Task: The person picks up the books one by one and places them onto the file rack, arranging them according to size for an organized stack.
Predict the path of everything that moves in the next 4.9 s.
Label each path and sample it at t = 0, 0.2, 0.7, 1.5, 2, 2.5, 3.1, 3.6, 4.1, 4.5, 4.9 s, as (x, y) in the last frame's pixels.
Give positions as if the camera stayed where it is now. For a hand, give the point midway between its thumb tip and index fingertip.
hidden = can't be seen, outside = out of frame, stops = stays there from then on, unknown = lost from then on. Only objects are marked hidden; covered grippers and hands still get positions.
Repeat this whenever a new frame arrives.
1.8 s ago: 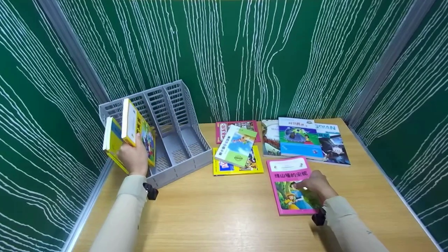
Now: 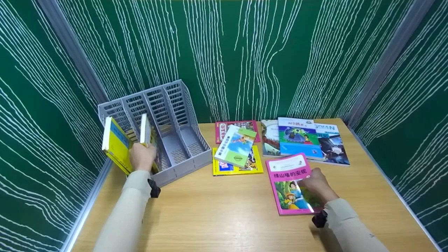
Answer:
pink storybook: (294, 185) (294, 184) (297, 180) (296, 160) (282, 154) (266, 157) (251, 166) (243, 170) (232, 159) (205, 140) (180, 133)
left hand: (157, 146) (154, 144) (148, 137) (152, 124) (184, 133) (215, 144) (238, 152) (241, 155) (232, 151) (207, 138) (182, 135)
right hand: (313, 177) (317, 175) (321, 170) (322, 153) (308, 146) (292, 149) (278, 156) (268, 160) (262, 154) (269, 153) (266, 160)

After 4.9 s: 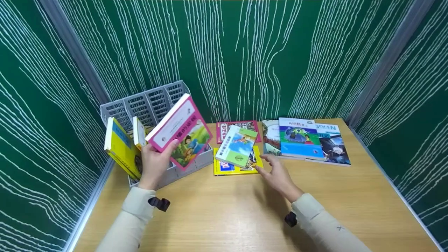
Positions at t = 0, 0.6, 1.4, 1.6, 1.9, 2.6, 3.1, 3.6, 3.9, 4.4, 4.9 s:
pink storybook: (181, 133) (153, 135) (139, 134) (144, 135) (146, 137) (151, 139) (153, 140) (154, 141) (153, 142) stops
small green and white book: (237, 146) (237, 146) (237, 146) (237, 146) (237, 146) (238, 147) (239, 149) (240, 152) (242, 156) stops
small yellow comic book: (238, 165) (238, 165) (238, 165) (238, 165) (238, 165) (237, 163) (239, 166) (242, 170) (244, 174) (244, 179) (244, 179)
left hand: (184, 135) (157, 138) (144, 133) (149, 135) (157, 137) (162, 139) (162, 141) (167, 150) (165, 152) (161, 153) (168, 155)
right hand: (266, 160) (265, 168) (260, 173) (260, 173) (261, 173) (261, 174) (263, 176) (268, 179) (271, 182) (260, 173) (249, 170)

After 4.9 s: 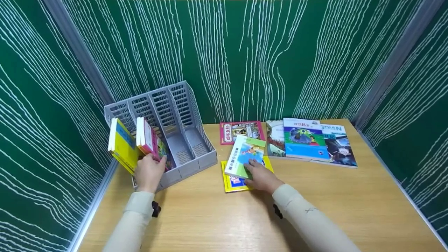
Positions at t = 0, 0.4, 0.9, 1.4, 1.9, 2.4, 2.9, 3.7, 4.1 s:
small green and white book: (246, 157) (247, 160) (249, 164) (250, 160) (252, 150) (251, 142) (245, 149) (233, 151) (221, 141)
left hand: (171, 156) (179, 154) (184, 156) (191, 156) (210, 152) (234, 155) (249, 159) (244, 152) (227, 144)
right hand: (253, 171) (255, 177) (256, 180) (261, 169) (266, 150) (275, 139) (271, 145) (257, 146) (261, 142)

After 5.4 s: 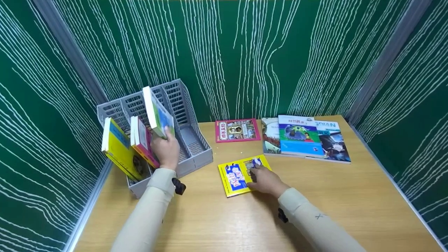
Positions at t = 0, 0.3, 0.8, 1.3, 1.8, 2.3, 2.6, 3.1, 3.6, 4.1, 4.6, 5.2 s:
small green and white book: (159, 117) (163, 117) (167, 125) (170, 129) (174, 134) (172, 140) (169, 142) (171, 140) (167, 137) stops
small yellow comic book: (246, 175) (246, 175) (246, 175) (246, 175) (246, 175) (246, 175) (248, 175) (250, 178) (249, 174) (256, 168) (254, 152) (253, 143)
left hand: (173, 123) (174, 123) (181, 133) (180, 136) (187, 141) (177, 139) (172, 139) (170, 134) (166, 128) (172, 125) (197, 128) (232, 140)

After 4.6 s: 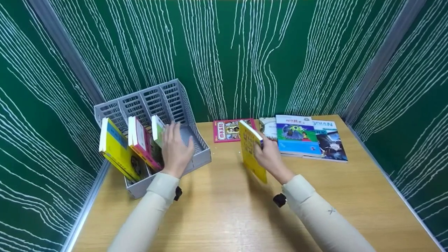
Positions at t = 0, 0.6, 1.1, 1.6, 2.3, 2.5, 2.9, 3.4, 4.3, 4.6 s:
small yellow comic book: (253, 151) (251, 143) (247, 140) (242, 142) (227, 144) (224, 142) (209, 126) (172, 118) (164, 123) (167, 125)
left hand: (195, 128) (230, 140) (249, 152) (250, 155) (233, 150) (229, 148) (212, 137) (190, 130) (183, 133) (185, 135)
right hand: (262, 136) (270, 130) (270, 134) (266, 137) (250, 141) (248, 141) (254, 145) (256, 154) stops

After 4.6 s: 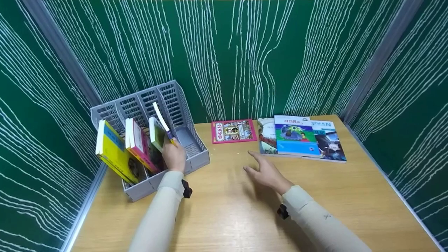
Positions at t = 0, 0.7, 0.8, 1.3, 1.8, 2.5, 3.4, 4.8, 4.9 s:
small yellow comic book: (165, 127) (171, 136) (171, 136) (169, 138) (165, 139) stops
small red comic book: (234, 132) (234, 132) (234, 132) (234, 132) (234, 132) (234, 132) (229, 121) (228, 132) (229, 133)
left hand: (183, 137) (187, 146) (187, 147) (186, 152) (184, 152) (193, 162) stops
right hand: (255, 157) (253, 152) (253, 151) (254, 150) (253, 147) (255, 144) (254, 144) (255, 153) (256, 154)

